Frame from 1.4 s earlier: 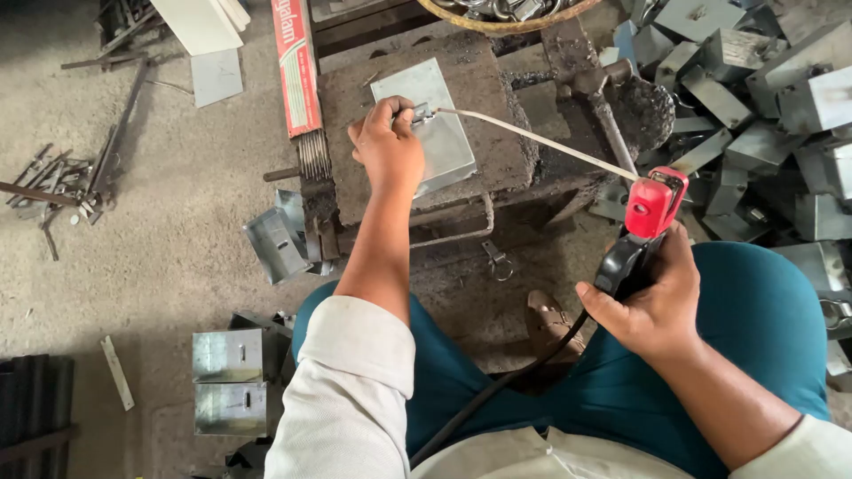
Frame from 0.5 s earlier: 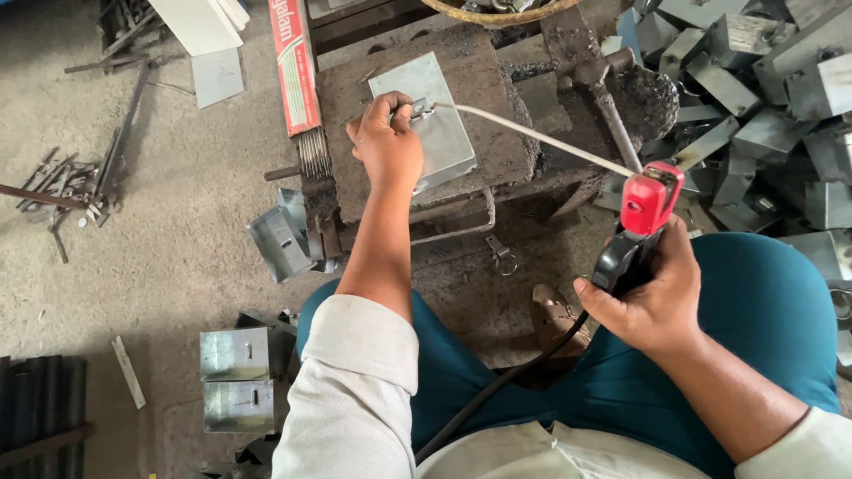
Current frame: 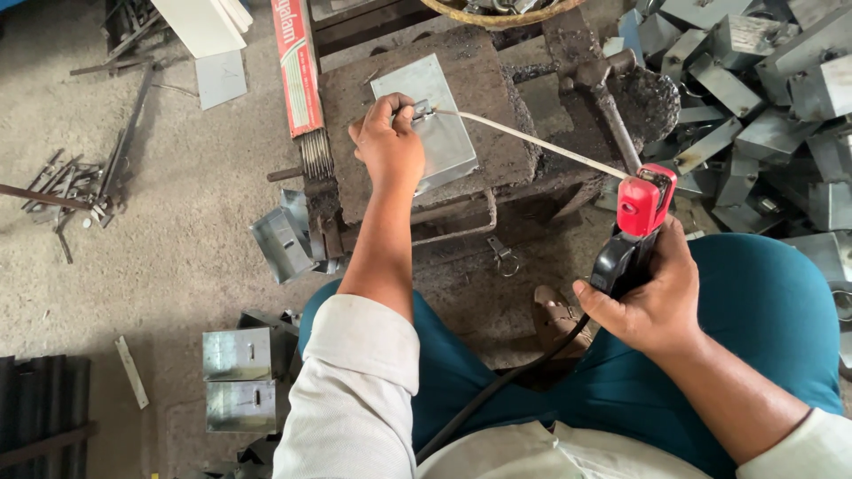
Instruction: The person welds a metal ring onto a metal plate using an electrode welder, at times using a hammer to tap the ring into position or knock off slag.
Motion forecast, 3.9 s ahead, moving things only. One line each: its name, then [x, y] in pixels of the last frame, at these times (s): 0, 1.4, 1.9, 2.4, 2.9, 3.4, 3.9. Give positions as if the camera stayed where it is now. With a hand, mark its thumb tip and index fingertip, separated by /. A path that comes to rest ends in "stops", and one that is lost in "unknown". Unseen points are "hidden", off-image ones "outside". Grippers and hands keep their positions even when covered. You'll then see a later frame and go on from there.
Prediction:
red and black electrode holder: [636, 229] [764, 174] [804, 97] [798, 103] [806, 94] [812, 97] [749, 172]
right hand: [581, 288]/[625, 215] [666, 216]/[737, 178] [744, 117]/[806, 76] [721, 137]/[793, 96] [742, 120]/[782, 91] [750, 124]/[786, 89] [677, 235]/[742, 152]

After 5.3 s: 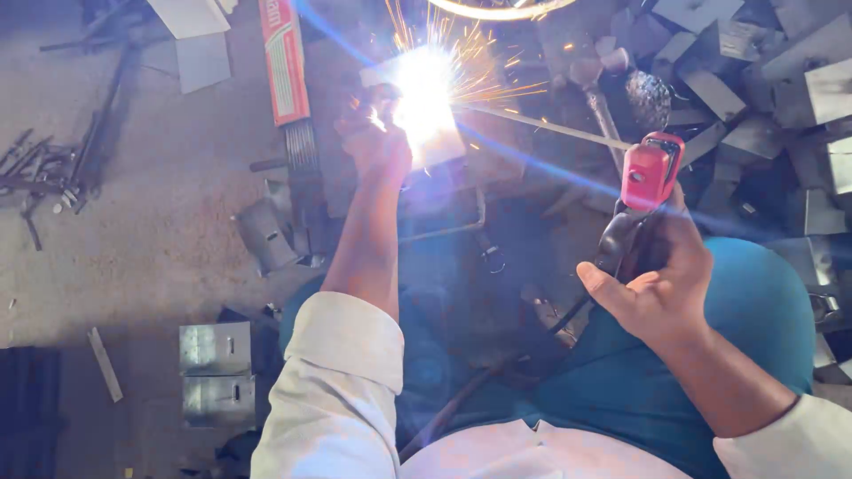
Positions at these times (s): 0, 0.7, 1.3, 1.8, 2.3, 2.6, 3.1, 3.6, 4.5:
red and black electrode holder: [639, 206] [649, 202] [645, 201] [651, 199] [646, 194] [645, 198] [673, 184] [688, 169] [735, 168]
left hand: [391, 105]/[380, 92] [398, 106]/[402, 102] [395, 110]/[398, 98] [390, 110]/[394, 100] [396, 105]/[376, 84] [397, 109]/[364, 81] [392, 104]/[360, 81] [391, 125]/[356, 115] [376, 189]/[459, 168]
right hand: [585, 266]/[627, 215] [590, 263]/[654, 167] [590, 257]/[627, 215] [588, 252]/[634, 195] [587, 256]/[646, 169] [590, 254]/[625, 213] [624, 239]/[670, 156] [705, 177]/[673, 154] [745, 172]/[705, 166]

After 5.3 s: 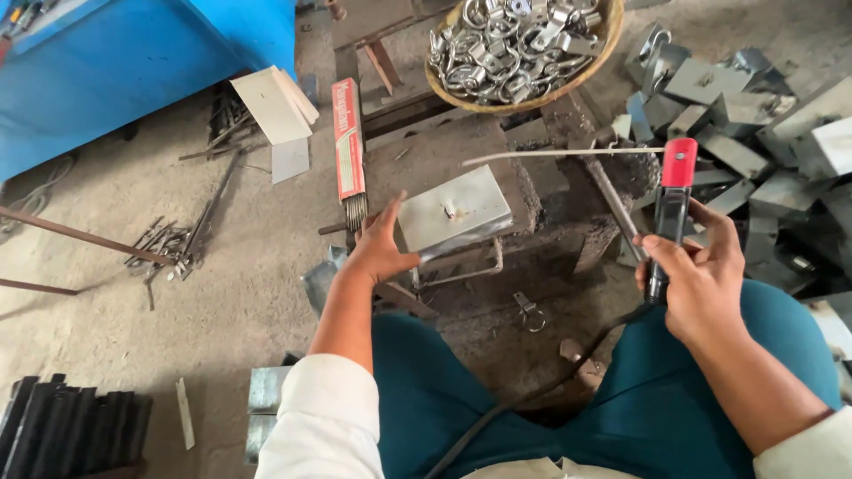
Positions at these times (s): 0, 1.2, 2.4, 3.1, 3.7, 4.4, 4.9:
red and black electrode holder: [672, 202] [646, 224] [640, 230] [645, 219] [536, 325] [435, 339] [444, 334]
sheet metal box with attached ring: [454, 214] [445, 189] stops
left hand: [416, 261]/[402, 192] [438, 274]/[418, 250] [472, 285]/[458, 258] [480, 285]/[470, 260] [563, 359]/[561, 332] [565, 326]/[565, 307] [563, 310]/[565, 292]
right hand: [653, 240]/[684, 203] [612, 287]/[668, 234] [612, 294]/[665, 233] [620, 284]/[666, 226] [545, 367]/[556, 329] [469, 372]/[450, 341] [478, 369]/[466, 337]

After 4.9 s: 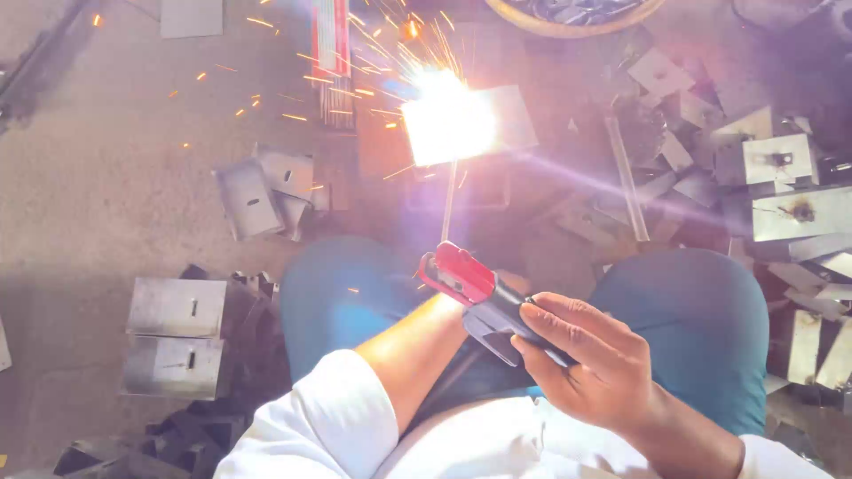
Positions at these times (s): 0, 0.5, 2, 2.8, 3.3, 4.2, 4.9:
red and black electrode holder: [493, 299] [492, 297] [489, 305] [585, 267] [833, 329] hidden hidden
sheet metal box with attached ring: [469, 128] [469, 128] [469, 128] [469, 128] [469, 128] [549, 188] outside
left hand: [559, 291]/[557, 273] [569, 271]/[568, 252] [541, 321]/[545, 298] [535, 317]/[541, 292] [434, 189]/[405, 111] [569, 195]/[620, 137] [473, 200]/[468, 155]
right hand: [522, 343]/[533, 308] [519, 337]/[528, 302] [520, 345]/[522, 308] [601, 301]/[639, 269] [843, 320]/[844, 321] [687, 410]/[672, 414] outside

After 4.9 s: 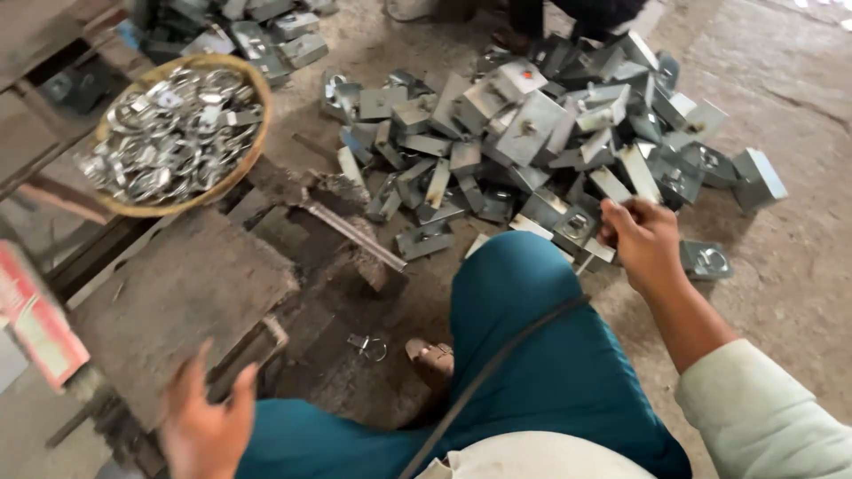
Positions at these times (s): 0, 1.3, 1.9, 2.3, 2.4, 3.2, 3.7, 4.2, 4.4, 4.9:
slotted sheet metal box: hidden outside [225, 363] [250, 364] [253, 367] [242, 376] stops
steel ring with tab: hidden hidden hidden hidden hidden [198, 197] [232, 312] [245, 339] [202, 355] [207, 354]
metal-handled hammer: [339, 224] [339, 224] [339, 224] [339, 224] [339, 224] [339, 224] [339, 224] [339, 224] [339, 224] [309, 223]
left hand: [250, 370]/[210, 348] outside [235, 378]/[203, 354] [244, 380]/[217, 350] [236, 340]/[209, 320] [199, 192]/[195, 196] [152, 320]/[182, 310] [186, 329]/[208, 325] [165, 336]/[178, 339] [175, 331]/[171, 331]
right hand: [604, 205]/[603, 223] [364, 275]/[380, 270] [305, 353]/[322, 336] [316, 369]/[318, 352] [317, 372]/[313, 351] [305, 321]/[309, 310] [293, 307]/[290, 318] [299, 345]/[305, 342] [320, 293]/[316, 269] [347, 259]/[334, 222]

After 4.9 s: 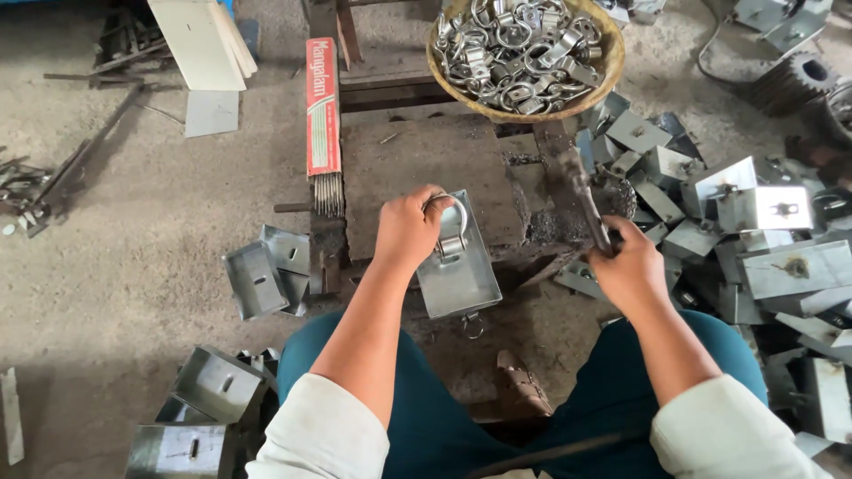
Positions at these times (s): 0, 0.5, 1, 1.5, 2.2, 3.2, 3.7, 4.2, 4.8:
red and black electrode holder: hidden hidden hidden hidden hidden hidden hidden [780, 326] [598, 295]
slotted sheet metal box: [454, 255] [454, 255] [454, 255] [459, 243] [440, 199] [426, 200] stops
steel ring with tab: [449, 229] [449, 220] [447, 226] [449, 219] [433, 170] [428, 189] stops
metal-handled hammer: [588, 202] [794, 295] [689, 173] [521, 252] [585, 208] [586, 229] stops
left hand: [448, 196]/[442, 193] [446, 189]/[442, 184] [455, 200]/[438, 184] [450, 198]/[424, 196] [438, 245]/[438, 236] [428, 188]/[426, 179] [416, 184]/[416, 181] stops
right hand: [587, 253]/[602, 217] [621, 284]/[645, 243] [637, 300]/[666, 270] [545, 317]/[554, 275] [600, 254]/[597, 224] [735, 410]/[738, 416] [757, 400]/[763, 394] [781, 315]/[784, 286] [551, 339]/[588, 295]

